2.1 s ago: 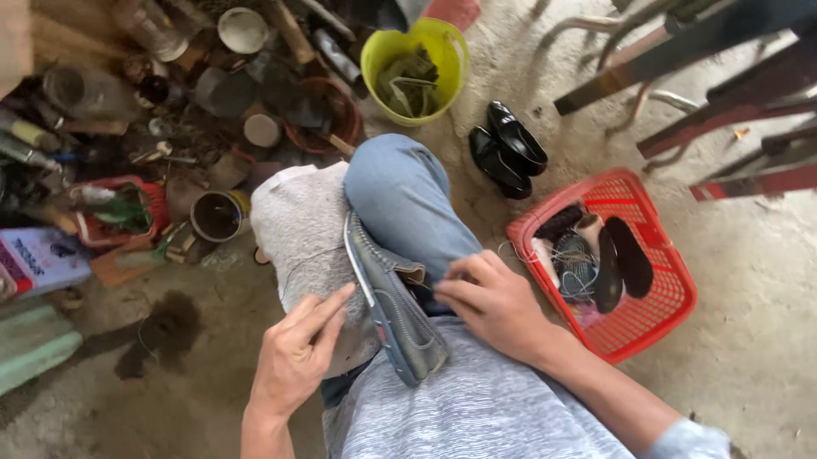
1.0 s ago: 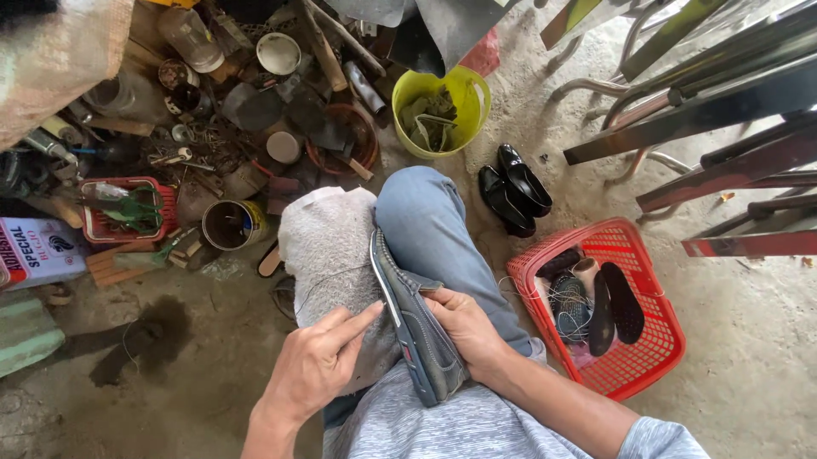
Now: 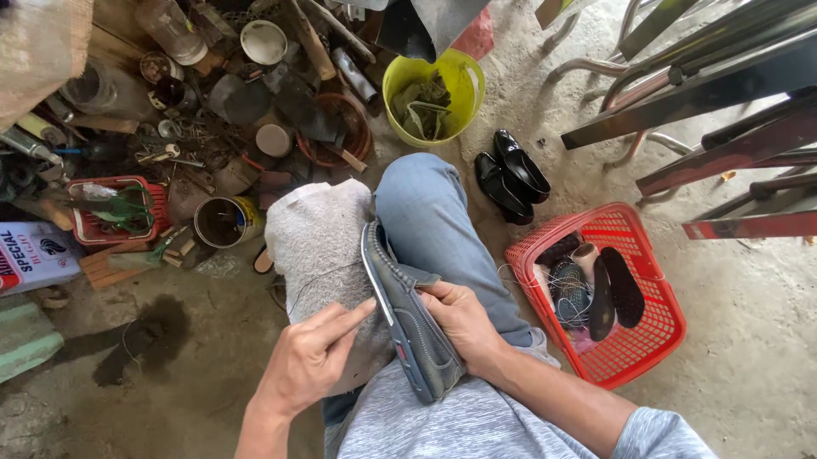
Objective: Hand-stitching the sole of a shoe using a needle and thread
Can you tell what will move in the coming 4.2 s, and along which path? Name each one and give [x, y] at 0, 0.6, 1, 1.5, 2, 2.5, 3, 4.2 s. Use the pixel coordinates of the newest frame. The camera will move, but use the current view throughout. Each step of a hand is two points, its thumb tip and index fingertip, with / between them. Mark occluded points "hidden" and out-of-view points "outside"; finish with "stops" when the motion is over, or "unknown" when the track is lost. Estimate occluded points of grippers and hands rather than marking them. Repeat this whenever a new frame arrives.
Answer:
left hand: [353, 330]/[374, 301] [356, 323]/[376, 298] [360, 317]/[383, 296] [362, 317]/[381, 294] [356, 321]/[376, 298] [360, 315]/[376, 299] [368, 318]/[379, 299] [353, 329]/[358, 341]
right hand: [411, 296]/[399, 290] [404, 296]/[393, 287] [407, 295]/[398, 288] [407, 296]/[398, 288] [411, 298]/[397, 289] [405, 299]/[397, 290] [408, 303]/[400, 300] [420, 311]/[408, 306]

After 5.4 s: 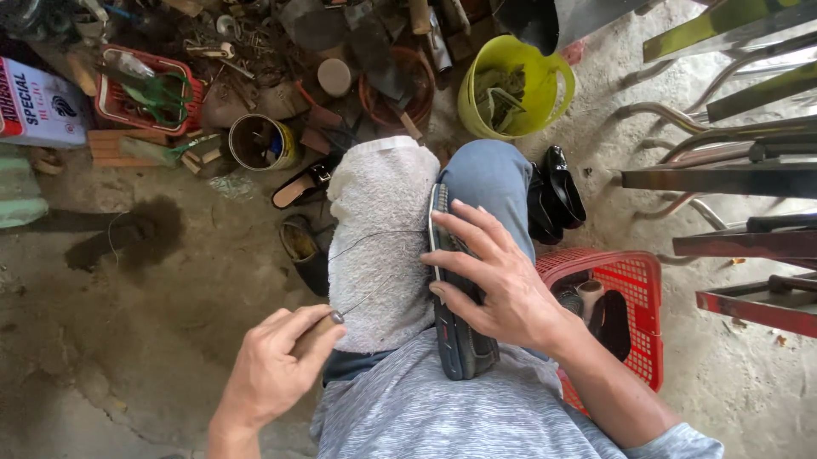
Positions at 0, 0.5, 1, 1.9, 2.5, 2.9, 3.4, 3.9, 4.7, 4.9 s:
grey loafer shoe: [456, 288] [456, 287] [446, 289] [437, 291] [444, 287] stops
stitching awl with wooden handle: [327, 324] [311, 357] [305, 361] [360, 352] [332, 347] [370, 338] [366, 341] [366, 353] [383, 347] [363, 352]
dark sewing thread: [378, 235] [379, 234] [358, 244] [360, 240] [372, 241] [379, 233] [375, 235] stops
left hand: [343, 336]/[332, 311] [320, 371]/[328, 347] [313, 369]/[319, 346] [365, 357]/[356, 325] [339, 353]/[342, 334] [389, 328]/[387, 321] [392, 331]/[392, 332] [396, 331]/[396, 335] [391, 342]/[387, 343] [408, 343]/[405, 307]
right hand: [435, 286]/[425, 261] [431, 293]/[426, 265] [388, 295]/[383, 288] [400, 277]/[393, 289] [428, 266]/[423, 258] [455, 306]/[453, 287] [415, 324]/[407, 309] [416, 322]/[405, 319] [425, 328]/[417, 326] [452, 316]/[447, 310]

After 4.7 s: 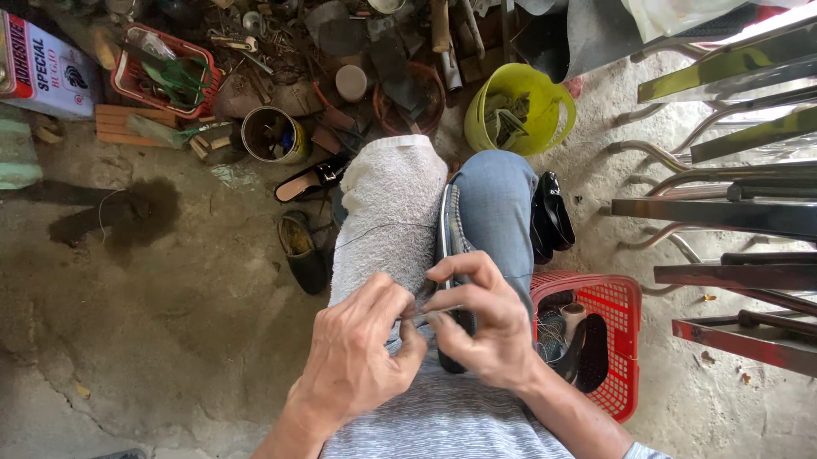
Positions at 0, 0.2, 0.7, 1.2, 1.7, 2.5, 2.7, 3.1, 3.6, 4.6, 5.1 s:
grey loafer shoe: [454, 278] [454, 278] [454, 278] [453, 279] [452, 288] [461, 285] [461, 285] [461, 285] [461, 285] [472, 284] [468, 284]
stitching awl with wooden handle: [396, 326] [379, 326] [394, 313] [365, 349] [351, 340] [331, 328] [282, 308] [401, 304] [425, 297] [414, 299] [97, 382]
dark sewing thread: [388, 226] [388, 223] [388, 223] [388, 224] [386, 228] [385, 228] [387, 229] [389, 239] [391, 236] [395, 224] [367, 283]
left hand: [403, 323]/[401, 322] [422, 323]/[423, 288] [427, 323]/[427, 329] [400, 334]/[360, 358] [369, 376]/[342, 412] [365, 312]/[315, 257] [327, 313]/[352, 283] [422, 311]/[413, 294] [432, 259]/[437, 249] [439, 278]/[445, 280] [25, 363]/[37, 384]
right hand: [436, 312]/[430, 309] [464, 301]/[459, 296] [458, 294]/[456, 303] [437, 308]/[423, 258] [439, 317]/[422, 275] [577, 317]/[555, 332] [540, 308]/[538, 326] [580, 331]/[578, 348] [568, 338]/[562, 338] [479, 320]/[479, 287] [497, 304]/[492, 282]

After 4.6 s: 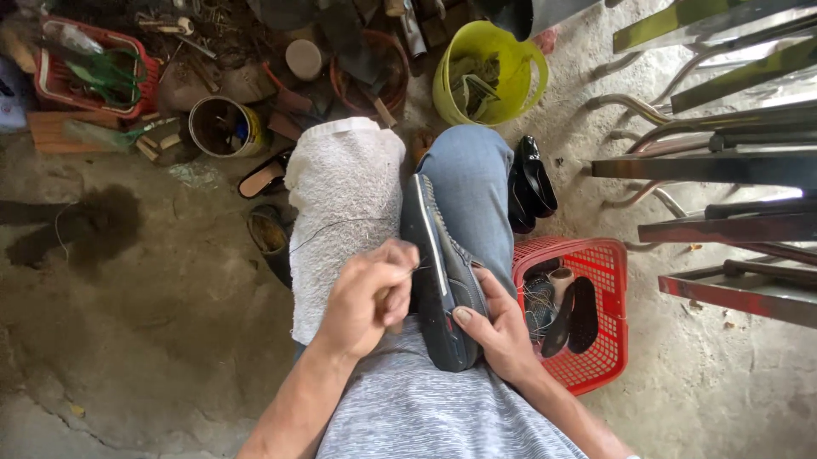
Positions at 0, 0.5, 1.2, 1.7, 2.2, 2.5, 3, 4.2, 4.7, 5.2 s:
grey loafer shoe: [444, 274] [441, 273] [446, 272] [446, 272] [444, 274] [444, 277] [446, 279] [407, 345] [457, 316] [451, 320]
stitching awl with wooden handle: [380, 300] [57, 421] [358, 297] [373, 309] [388, 311] [387, 315] [390, 314] hidden [410, 328] [401, 372]
dark sewing thread: [351, 222] [343, 278] [343, 265] [337, 263] [334, 272] [334, 273] [334, 273] hidden hidden hidden
left hand: [406, 275]/[412, 277] outside [384, 280]/[395, 265] [390, 293]/[414, 264] [401, 288]/[423, 269] [402, 292]/[422, 272] [407, 292]/[425, 274] [344, 290]/[380, 247] [404, 308]/[420, 206] [458, 382]/[409, 261]
right hand: [455, 310]/[455, 274] [474, 290]/[468, 266] [491, 327]/[498, 341] [623, 307]/[572, 271] [489, 309]/[502, 334] [495, 335]/[522, 359] [497, 345]/[526, 367] outside/[431, 432] [466, 344]/[440, 323] [491, 335]/[461, 317]

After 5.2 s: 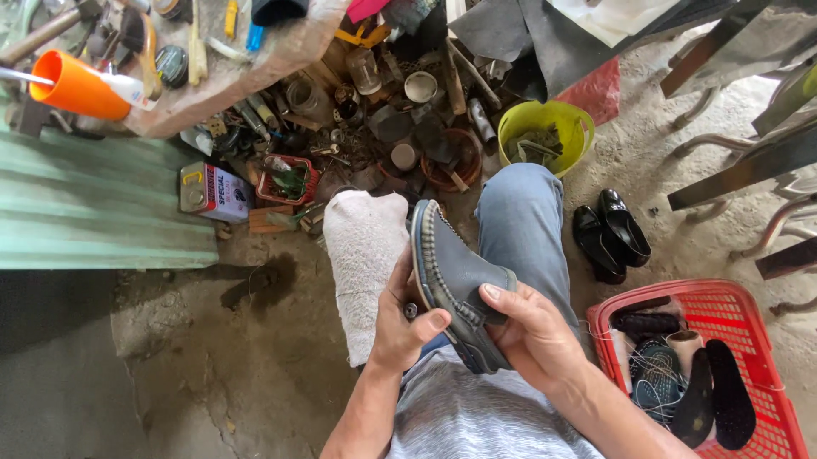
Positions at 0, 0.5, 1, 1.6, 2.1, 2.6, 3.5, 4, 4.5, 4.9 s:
grey loafer shoe: [460, 286] [458, 283] [463, 268] [488, 289] [451, 270] [454, 271] [523, 310] stops
stitching awl with wooden handle: [411, 310] [402, 297] [410, 268] [434, 297] hidden hidden hidden [415, 240] [223, 102] [226, 83]
left hand: [447, 312]/[424, 238] [428, 295]/[419, 226] [429, 249]/[433, 221] [462, 287]/[463, 258] [395, 229]/[423, 218] [423, 214]/[432, 212] [437, 304]/[445, 266] [413, 252]/[424, 239] [229, 109]/[221, 94] [230, 83]/[225, 71]
right hand: [484, 290]/[467, 283] [483, 280]/[457, 272] [461, 295]/[459, 269] [487, 286]/[484, 273] [445, 303]/[442, 285] [448, 328]/[447, 290] [565, 312]/[542, 296] [544, 323]/[527, 304] [542, 322]/[535, 304] [543, 316]/[534, 302]

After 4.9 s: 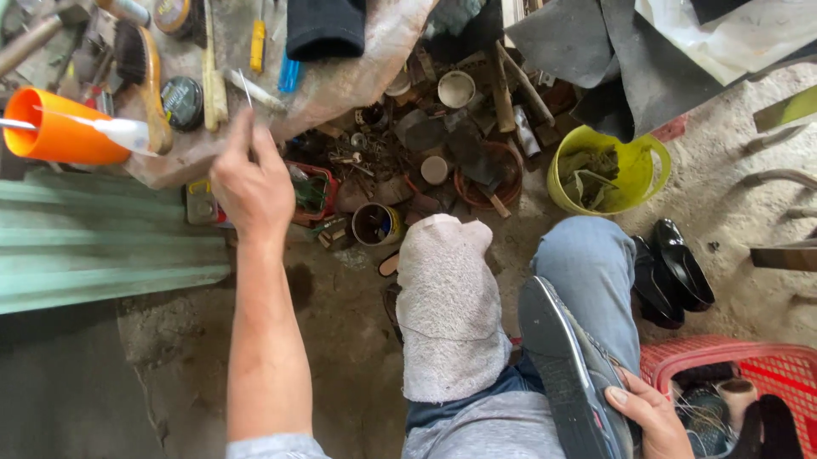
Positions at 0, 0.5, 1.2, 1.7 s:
grey loafer shoe: [577, 376] [583, 382] [581, 382] [551, 372]
stitching awl with wooden handle: [251, 125] [379, 229] [570, 386] [515, 368]
left hand: [258, 127]/[249, 107] [367, 289]/[377, 282] [550, 406]/[572, 376] [495, 387]/[520, 360]
right hand: [610, 392]/[596, 369] [640, 391]/[597, 366] [644, 395]/[610, 389] [573, 382]/[560, 377]

